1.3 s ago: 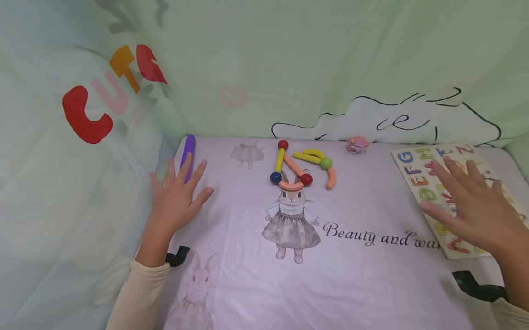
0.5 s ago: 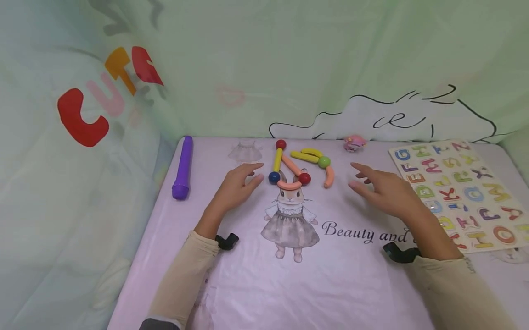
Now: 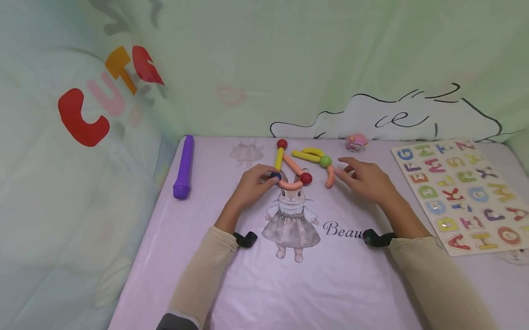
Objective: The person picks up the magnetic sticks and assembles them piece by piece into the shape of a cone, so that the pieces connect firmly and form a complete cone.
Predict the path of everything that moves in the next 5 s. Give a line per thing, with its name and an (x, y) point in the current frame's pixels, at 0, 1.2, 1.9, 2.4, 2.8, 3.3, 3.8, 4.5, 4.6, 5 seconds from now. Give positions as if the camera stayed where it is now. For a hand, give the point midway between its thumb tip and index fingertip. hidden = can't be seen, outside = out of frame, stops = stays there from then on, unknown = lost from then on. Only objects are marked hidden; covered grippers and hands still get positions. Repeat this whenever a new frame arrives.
blue magnetic ball: (275, 177) (265, 177) (260, 176) hidden hidden hidden (274, 193) (290, 211) (288, 213) (282, 209)
curved peach magnetic stick: (331, 177) (334, 180) (340, 180) (340, 180) (342, 179) (343, 180) (339, 186) (324, 204) (321, 206) (306, 211)
curved peach magnetic stick: (290, 186) (278, 192) (291, 188) (291, 188) (291, 188) (296, 181) stops
left hand: (291, 176) (286, 180) (284, 177) (284, 176) (285, 180) (296, 189) (296, 200) (308, 215) (306, 215) (300, 211)
right hand: (348, 167) (343, 171) (347, 170) (345, 171) (348, 172) (350, 172) (347, 176) (332, 192) (329, 195) (317, 200)

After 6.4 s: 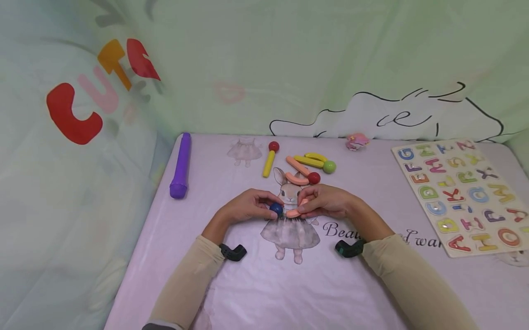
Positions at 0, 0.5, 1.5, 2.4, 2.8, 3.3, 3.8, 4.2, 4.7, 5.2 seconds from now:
blue magnetic ball: (276, 209) (276, 210) (275, 201) stops
curved peach magnetic stick: (296, 213) (294, 212) (289, 210) (277, 217) stops
left hand: (292, 211) (292, 212) (289, 202) (287, 195) stops
right hand: (310, 206) (308, 207) (306, 207) (308, 195) (315, 181) (311, 183) (312, 183) (311, 186) (315, 179) (310, 189)

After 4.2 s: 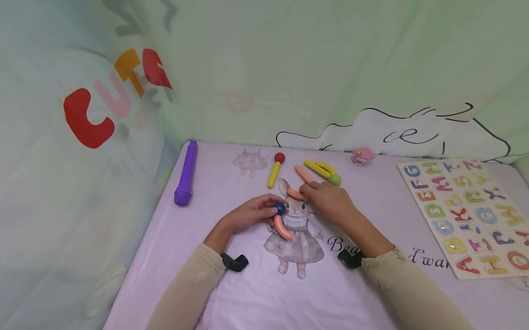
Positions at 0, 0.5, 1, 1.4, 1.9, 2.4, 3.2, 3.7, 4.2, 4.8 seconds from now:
blue magnetic ball: (279, 209) (280, 209) (279, 209) (278, 211) (281, 219) (283, 225) (281, 223) stops
curved peach magnetic stick: (281, 229) (281, 230) (281, 230) (282, 232) (283, 241) (283, 248) (283, 246) (285, 240) (284, 242) (282, 243)
curved peach magnetic stick: (297, 195) (303, 190) (300, 199) (306, 206) (306, 217) (305, 216) (302, 213) (304, 218) (302, 215) (301, 211)
left hand: (293, 207) (293, 208) (294, 207) (294, 211) (297, 221) (298, 227) (296, 224) stops
right hand: (316, 198) (320, 190) (315, 200) (318, 203) (320, 208) (317, 211) (317, 208) (316, 214) (312, 211) (311, 207)

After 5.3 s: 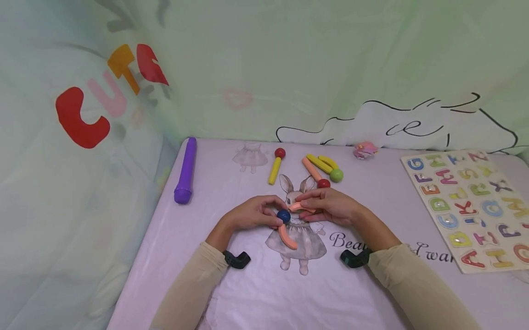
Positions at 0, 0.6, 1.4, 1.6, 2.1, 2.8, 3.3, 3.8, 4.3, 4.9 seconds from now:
blue magnetic ball: (283, 216) (283, 216) (284, 215) (282, 213) (277, 222) stops
curved peach magnetic stick: (300, 205) (300, 205) (300, 207) (296, 203) (290, 208) (287, 207) stops
right hand: (310, 201) (310, 202) (311, 202) (312, 200) (311, 208) (321, 196) (352, 166) (345, 172) (348, 175) (345, 177)

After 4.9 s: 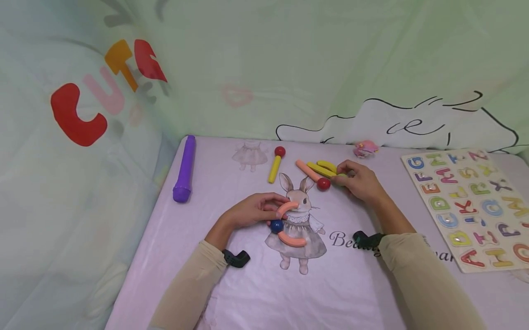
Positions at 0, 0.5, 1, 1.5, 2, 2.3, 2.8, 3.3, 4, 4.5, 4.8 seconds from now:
green magnetic ball: (342, 177) (344, 178) (345, 179) (347, 185) (336, 194) (321, 202) (302, 206) (297, 205) stops
right hand: (345, 176) (347, 178) (348, 178) (353, 179) (341, 191) (326, 201) (309, 205) (306, 200) stops

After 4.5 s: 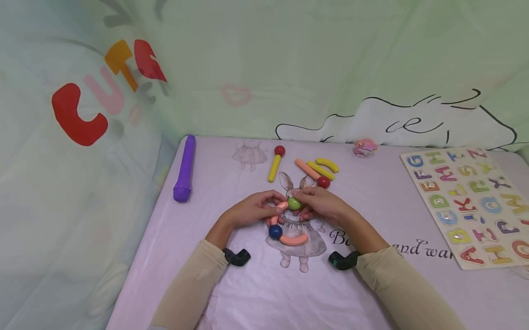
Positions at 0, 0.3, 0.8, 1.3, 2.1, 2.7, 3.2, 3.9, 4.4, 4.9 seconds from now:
blue magnetic ball: (275, 232) (275, 232) (275, 238) (273, 242) (283, 248) (284, 248) (284, 249) (284, 247) stops
curved peach magnetic stick: (294, 241) (294, 240) (295, 245) (293, 250) (304, 248) (305, 248) (305, 249) (305, 247) (305, 244) (305, 243)
curved peach magnetic stick: (279, 210) (277, 210) (273, 220) (271, 224) (275, 230) stops
green magnetic ball: (294, 203) (293, 203) (288, 205) (285, 208) (282, 211) (284, 212) (285, 213) (284, 211) stops
right hand: (303, 197) (303, 199) (302, 205) (305, 201) (344, 162) (344, 166) (348, 165) (349, 163) (351, 166) (345, 174)

